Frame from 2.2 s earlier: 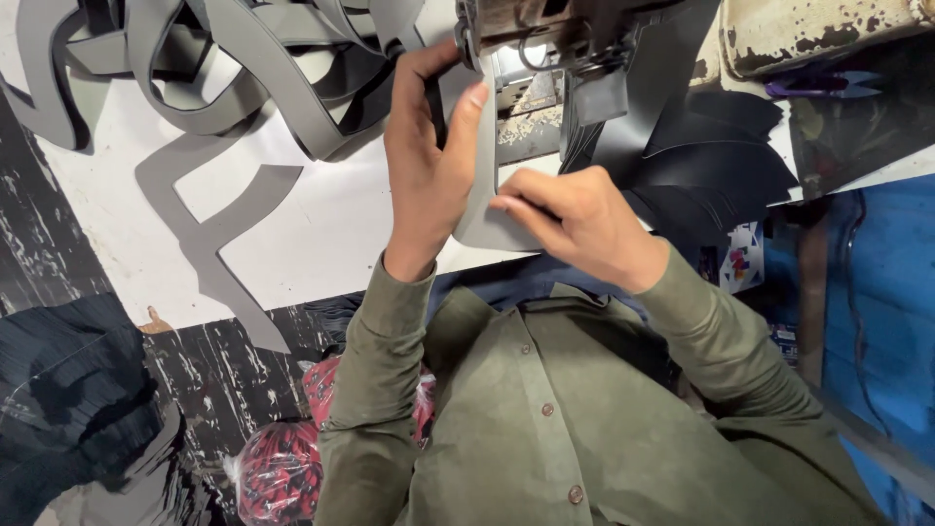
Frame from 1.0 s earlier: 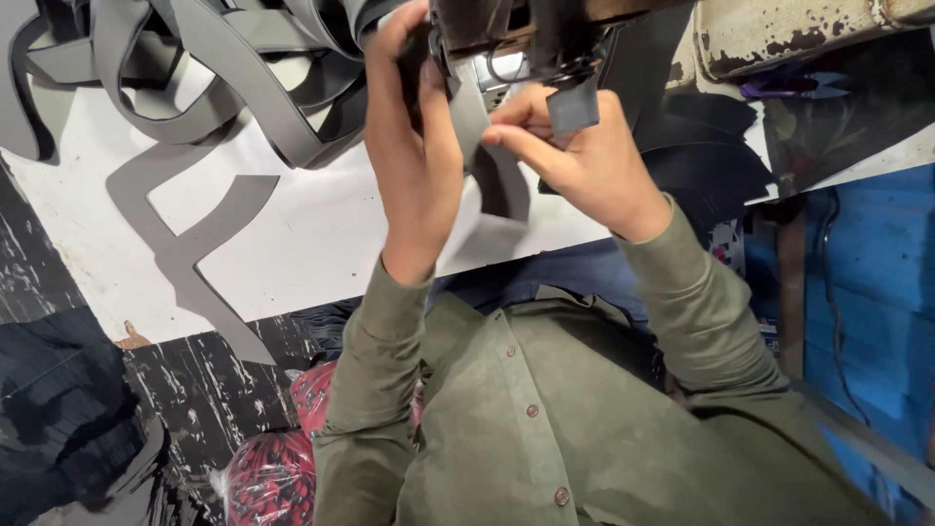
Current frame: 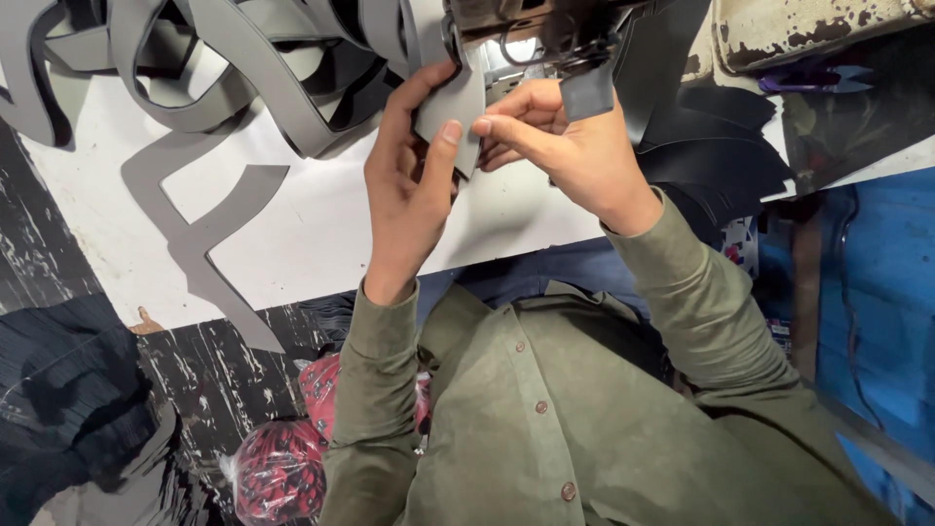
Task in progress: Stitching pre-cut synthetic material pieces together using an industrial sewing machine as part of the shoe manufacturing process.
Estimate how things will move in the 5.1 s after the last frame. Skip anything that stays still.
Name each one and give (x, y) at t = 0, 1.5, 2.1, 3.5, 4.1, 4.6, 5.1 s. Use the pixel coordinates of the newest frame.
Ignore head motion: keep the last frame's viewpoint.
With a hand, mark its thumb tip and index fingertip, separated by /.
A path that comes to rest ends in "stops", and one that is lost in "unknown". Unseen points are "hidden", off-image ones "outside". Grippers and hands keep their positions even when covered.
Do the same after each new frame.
gray L-shaped piece with black backing: (453, 95) (383, 119) (383, 119) hidden hidden hidden hidden
gray L-shaped piece: (190, 245) (220, 256) (452, 292) (457, 239) (465, 174) (478, 112) (484, 119)
black L-shaped piece: hidden (646, 137) (443, 277) (433, 144) (452, 201) (434, 129) (448, 104)
left hand: (453, 125)/(439, 70) (222, 246)/(204, 239) (410, 199)/(444, 168) (476, 123)/(450, 68) (490, 180)/(457, 128) (469, 110)/(443, 64) (462, 104)/(439, 47)
right hand: (492, 123)/(486, 123) (645, 146)/(674, 145) (496, 279)/(493, 270) (487, 239)/(485, 235) (508, 154)/(508, 145) (539, 100)/(553, 77) (505, 145)/(499, 141)

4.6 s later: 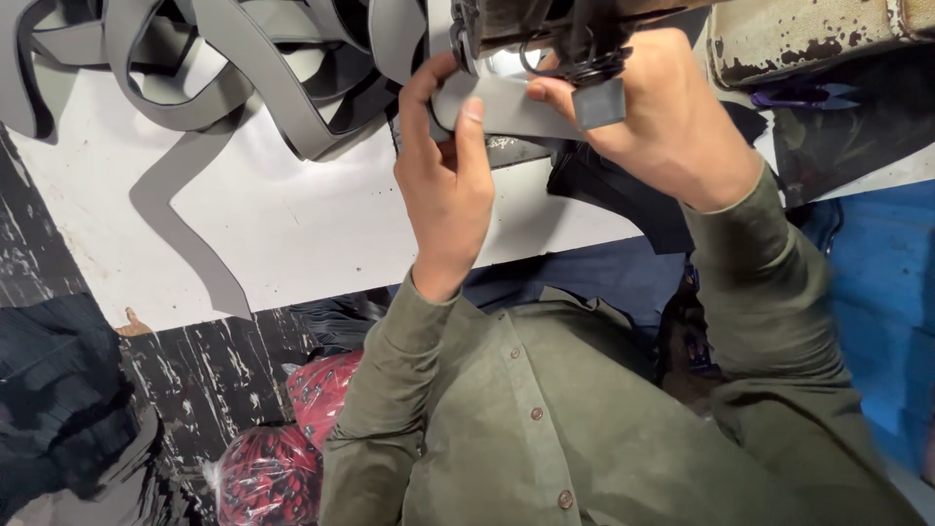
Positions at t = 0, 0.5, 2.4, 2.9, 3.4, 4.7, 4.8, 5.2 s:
gray L-shaped piece: (482, 105) (485, 115) (384, 184) (384, 184) (384, 184) hidden hidden hidden
gray L-shaped piece: (150, 197) (150, 197) (150, 197) (212, 238) (248, 264) (449, 277) (450, 275) (467, 243)
black L-shaped piece: (435, 124) (449, 100) (390, 200) (390, 200) (390, 200) hidden hidden hidden
black L-shaped piece: hidden hidden (659, 124) hidden hidden (430, 161) stops
tangled chain of stitched gray and black pieces: (219, 61) (219, 61) (281, 136) (235, 116) stops
left hand: (470, 105)/(445, 59) (463, 99)/(441, 42) (258, 146)/(235, 116) (221, 263)/(179, 224) (245, 262)/(256, 240) (466, 140)/(464, 112) (462, 130)/(456, 106) (472, 137)/(450, 94)
right hand: (541, 96)/(555, 73) (505, 141)/(500, 137) (663, 135)/(682, 114) unknown

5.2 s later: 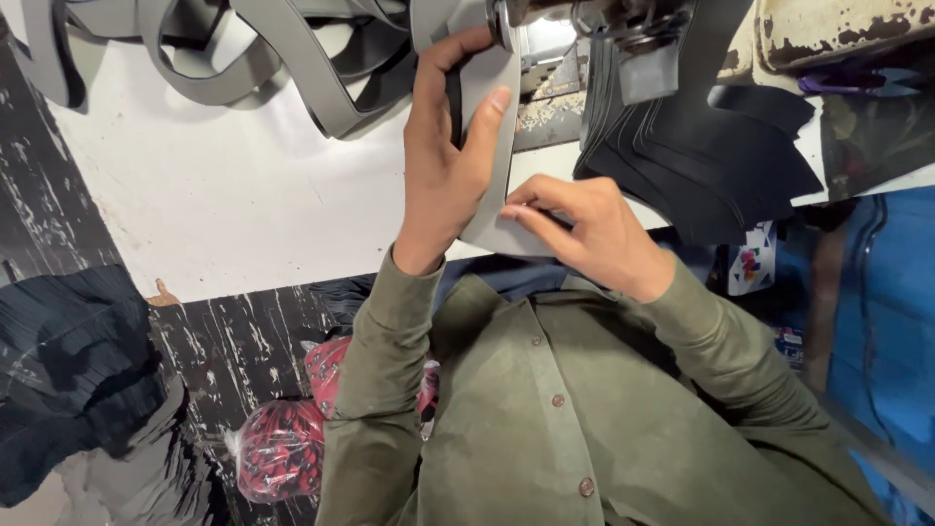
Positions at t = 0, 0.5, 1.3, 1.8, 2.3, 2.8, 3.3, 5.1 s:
gray L-shaped piece: (489, 212) (499, 157) (532, 90) (508, 118) (496, 107) (474, 100) (464, 51) hidden
black L-shaped piece: (456, 117) (467, 164) (459, 84) (459, 94) (454, 118) (447, 120) (463, 76) hidden
left hand: (500, 98)/(479, 49) (503, 123)/(472, 76) (480, 56)/(478, 20) (484, 76)/(470, 31) (479, 109)/(468, 51) (483, 117)/(474, 69) (489, 44)/(479, 27) unknown
right hand: (514, 214)/(513, 208) (536, 155)/(535, 147) (566, 99)/(570, 85) (528, 117)/(522, 116) (524, 105)/(517, 107) (522, 95)/(514, 92) (535, 86)/(520, 86) (645, 124)/(659, 92)

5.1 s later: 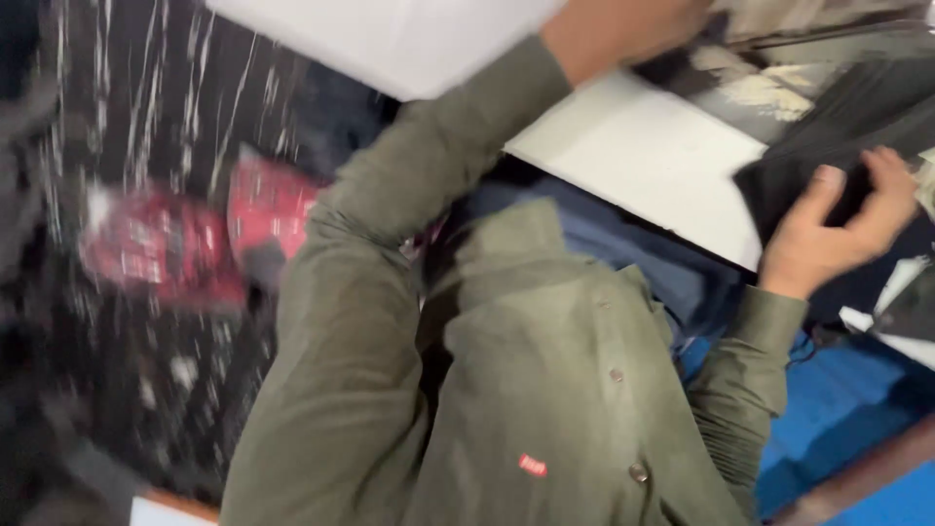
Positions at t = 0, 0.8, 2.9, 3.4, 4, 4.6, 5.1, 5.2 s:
stack of gray L-shaped pieces: hidden hidden (298, 178) (39, 181) (317, 54) outside outside outside
black L-shaped piece: hidden hidden hidden hidden hidden (790, 209) (811, 155) (811, 174)
right hand: (821, 187)/(861, 169) (554, 137)/(580, 115) unknown

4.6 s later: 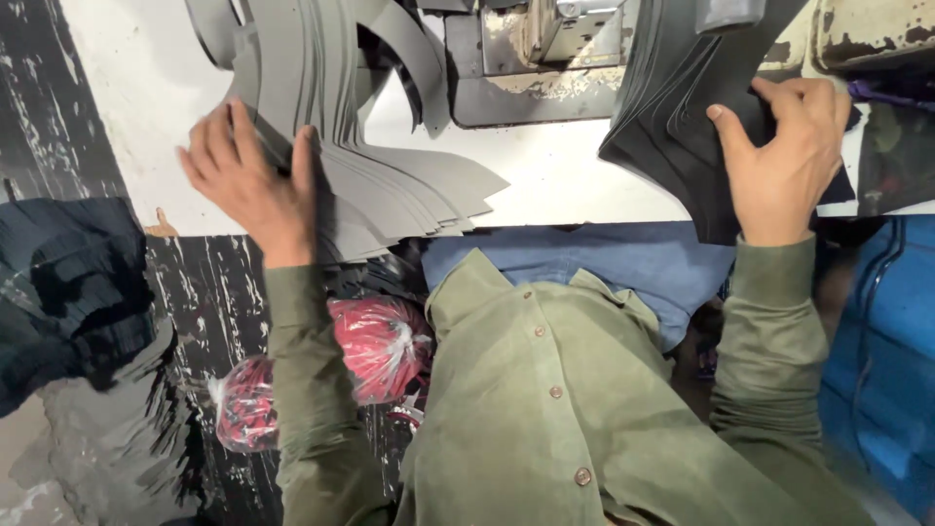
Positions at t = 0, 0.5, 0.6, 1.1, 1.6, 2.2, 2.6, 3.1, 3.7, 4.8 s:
stack of gray L-shaped pieces: (336, 153) (310, 184) stops
gray L-shaped piece: hidden (263, 146) (262, 145) (253, 173) (511, 242) (505, 236) (485, 223) (511, 198) (530, 118) (536, 101)
black L-shaped piece: (752, 124) (744, 73) (750, 89) (660, 118) (486, 241) (510, 118) (492, 80) (502, 81) (504, 148) (507, 60)
left hand: (313, 132)/(239, 97) (290, 146)/(257, 136) (292, 147)/(252, 133) (285, 181)/(274, 161) (487, 142)/(510, 125) (559, 100)/(570, 39) (541, 56)/(549, 20) (559, 57)/outside (550, 102)/(530, 48) (544, 33)/outside
right hand: (720, 118)/(758, 99) (789, 100)/(793, 89) (776, 105)/(782, 94) (659, 151)/(657, 140) (541, 245)/(530, 232) (524, 243)/(519, 238) (507, 225)/(509, 224) (549, 190)/(543, 186) (583, 109)/(583, 97) (579, 102)/(573, 98)

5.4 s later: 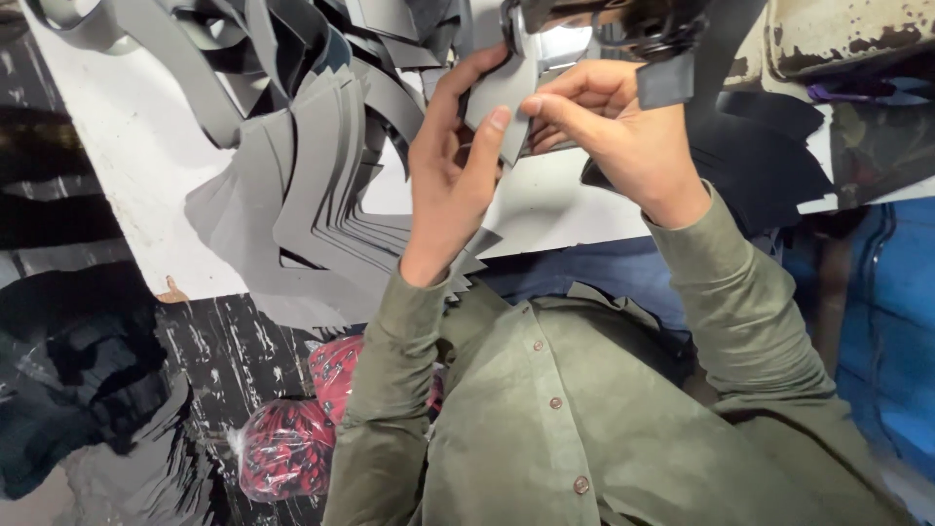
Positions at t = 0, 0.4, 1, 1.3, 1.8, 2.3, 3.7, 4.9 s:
gray L-shaped piece: (504, 88) (506, 38) (404, 108) stops
black L-shaped piece: (467, 124) (491, 73) (399, 146) (399, 146) (399, 146) hidden hidden hidden
gray L-shaped piece: (295, 231) (295, 231) (295, 231) (284, 224) (418, 232) (509, 271) (512, 204) (553, 56)
black L-shaped piece: hidden hidden (741, 107) (708, 117) (477, 208) (484, 242) (479, 103) (489, 95)
left hand: (505, 117)/(490, 59) (522, 41)/(515, 13) (361, 199)/(328, 170) (304, 214)/(270, 211) (434, 211)/(432, 199) (481, 150)/(522, 132) (526, 76)/(512, 29) (523, 72)/(501, 25)
right hand: (544, 105)/(536, 104) (567, 82)/(553, 85) (759, 122)/(786, 109) (733, 114)/(740, 106) (472, 234)/(471, 222) (550, 259)/(550, 250) (539, 208)/(538, 200) (609, 72)/(608, 53)

